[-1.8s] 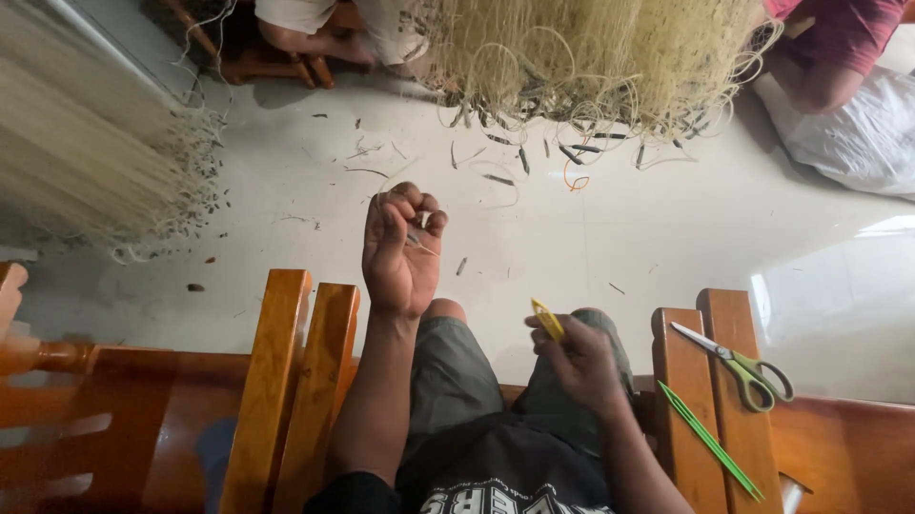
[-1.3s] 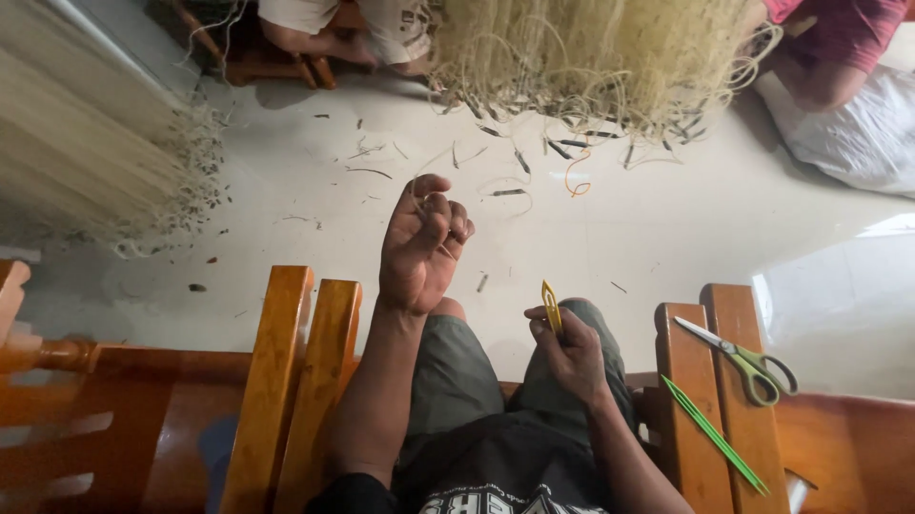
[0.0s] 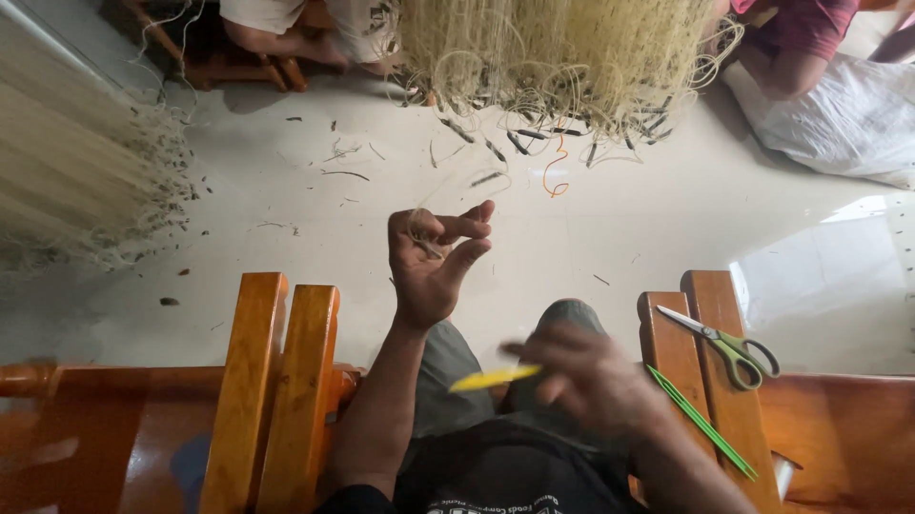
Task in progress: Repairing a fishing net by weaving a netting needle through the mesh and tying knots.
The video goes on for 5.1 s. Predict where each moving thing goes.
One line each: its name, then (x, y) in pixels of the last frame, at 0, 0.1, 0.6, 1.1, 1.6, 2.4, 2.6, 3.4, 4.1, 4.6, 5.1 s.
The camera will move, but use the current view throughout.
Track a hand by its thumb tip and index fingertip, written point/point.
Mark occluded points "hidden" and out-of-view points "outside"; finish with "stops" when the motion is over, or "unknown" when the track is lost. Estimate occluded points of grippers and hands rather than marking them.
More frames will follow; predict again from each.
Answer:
yellow netting needle: (503, 377) (546, 301) (530, 212) (389, 456) (536, 255) (486, 236) (690, 308) (468, 358) (454, 379) (490, 364) (636, 402)
fishing net line with sinkers: (425, 236) (423, 236) (429, 243) (447, 204) (424, 205) (467, 199) (459, 192) (455, 210) stops
left hand: (485, 247)/(440, 234) (482, 245)/(436, 232) (482, 263)/(446, 241) (505, 216)/(464, 191) (456, 224)/(428, 197) (483, 219)/(474, 216) (468, 204)/(473, 200) (482, 210)/(466, 210) (476, 214)/(466, 212) (476, 227)/(463, 226) (481, 220)/(462, 218)
right hand: (538, 381)/(511, 338) (581, 294)/(557, 265) (545, 202)/(568, 187) (446, 406)/(418, 398) (560, 277)/(543, 263) (506, 236)/(505, 219) (639, 319)/(641, 290) (480, 355)/(455, 334) (473, 371)/(446, 349) (499, 368)/(477, 350) (583, 392)/(554, 374)

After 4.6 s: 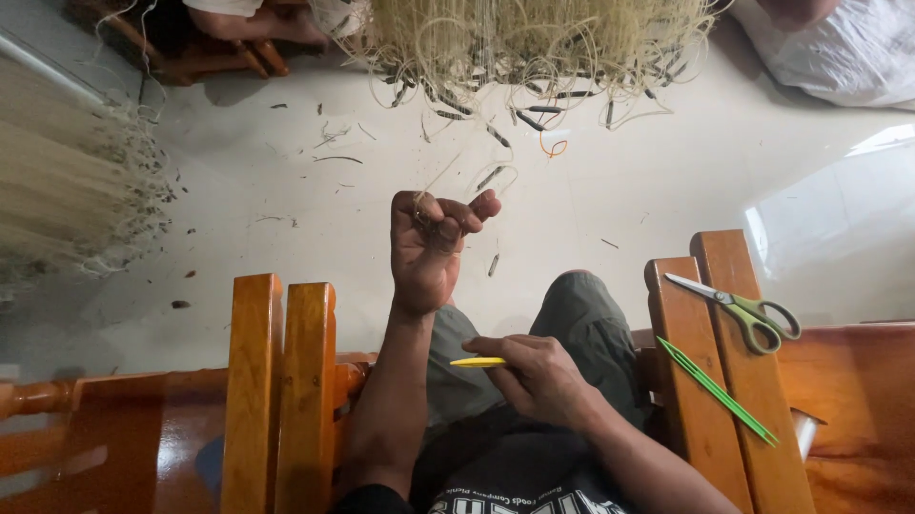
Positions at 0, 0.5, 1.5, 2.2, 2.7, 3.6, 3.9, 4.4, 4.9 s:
yellow netting needle: (483, 361) (632, 405) (527, 205) (501, 219) (743, 266) (511, 365) (499, 371) (561, 314) (540, 254)
fishing net line with sinkers: (423, 211) (425, 210) (431, 221) (477, 182) (470, 184) (449, 220) (400, 245) (443, 232) (468, 238)
left hand: (450, 222)/(437, 221) (455, 213)/(434, 213) (428, 199)/(445, 219) (490, 174)/(504, 182) (465, 156)/(478, 177) (434, 193)/(458, 202) (377, 231)/(398, 240) (438, 247)/(458, 253) (475, 259)/(494, 264)
right hand: (493, 364)/(468, 347) (574, 397)/(544, 377) (551, 204)/(550, 176) (510, 221)/(504, 205) (718, 301)/(726, 263) (546, 380)/(497, 351) (517, 373)/(480, 359) (566, 337)/(538, 298) (554, 254)/(557, 234)

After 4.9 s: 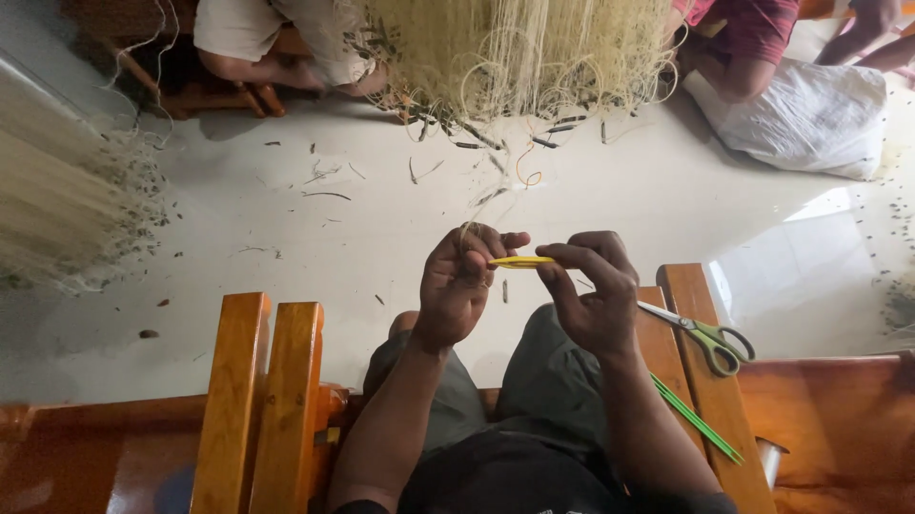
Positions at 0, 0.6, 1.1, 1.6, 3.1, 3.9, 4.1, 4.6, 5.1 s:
yellow netting needle: (529, 261) (553, 439) (514, 342) (771, 271) (568, 391) (617, 365) (634, 375) (526, 420) (497, 221)
fishing net line with sinkers: (467, 243) (458, 200) (447, 221) (418, 212) (405, 223) (403, 223) (403, 224) (416, 237) (402, 234)
left hand: (474, 260)/(489, 268) (465, 219)/(474, 225) (474, 234)/(451, 239) (444, 219)/(422, 235) (446, 238)/(420, 252) (442, 238)/(416, 254) (441, 237)/(415, 254) (458, 254)/(428, 260) (411, 219)/(414, 242)
right hand: (541, 261)/(543, 244) (514, 383)/(517, 388) (502, 353)/(487, 338) (829, 336)/(864, 284) (579, 434)/(561, 422) (576, 371)/(555, 354) (587, 381)/(569, 365) (504, 424)/(486, 406) (505, 222)/(502, 200)

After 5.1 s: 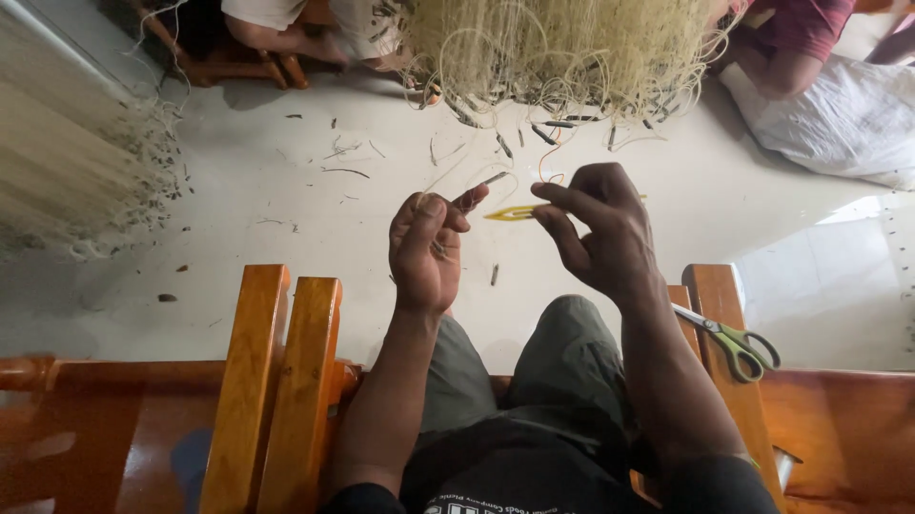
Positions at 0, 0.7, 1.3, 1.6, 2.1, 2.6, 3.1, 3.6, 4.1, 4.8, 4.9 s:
yellow netting needle: (529, 211) (748, 294) (596, 292) (512, 329) (528, 275) (490, 234) (506, 427) (526, 262) (638, 363) (640, 270) (669, 280)
fishing net line with sinkers: (430, 218) (438, 195) (428, 210) (443, 214) (426, 238) (428, 241) (468, 219) (444, 238) (430, 240) (418, 247) (416, 247)
left hand: (440, 204)/(441, 228) (451, 197)/(467, 214) (468, 220)/(426, 236) (497, 221)/(447, 236) (419, 231)/(429, 235) (432, 256)/(443, 263) (482, 238)/(482, 244) (471, 261)/(458, 254) (468, 257)/(445, 257) (450, 275)/(432, 269) (449, 275)/(432, 268)
right hand: (538, 213)/(536, 189) (710, 304)/(701, 272) (579, 309)/(581, 327) (498, 344)/(508, 361) (544, 283)/(516, 288) (503, 241)/(499, 233) (481, 400)/(480, 406) (533, 277)/(528, 265) (605, 366)/(593, 343) (594, 277)/(582, 294) (617, 280)/(599, 301)

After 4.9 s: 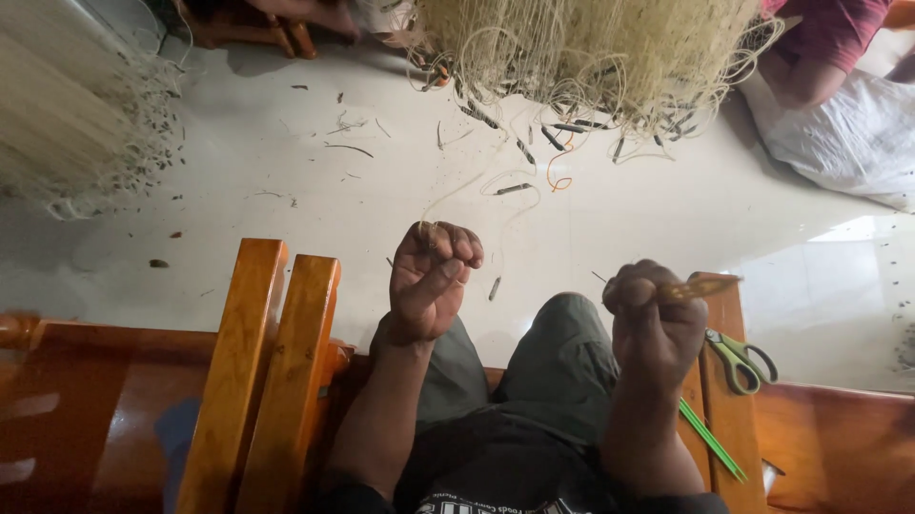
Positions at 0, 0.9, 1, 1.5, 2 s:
yellow netting needle: (689, 288) (536, 325) (546, 334) (516, 401) (509, 222)
fishing net line with sinkers: (427, 233) (443, 252) (446, 252) (442, 244) (431, 236)
left hand: (459, 265)/(443, 256) (460, 283)/(457, 275) (461, 285)/(460, 279) (491, 274)/(453, 258) (450, 230)/(438, 249)
right hand: (634, 284)/(613, 304) (506, 329)/(508, 359) (514, 329)/(521, 360) (500, 389)/(515, 388) (525, 216)/(533, 207)

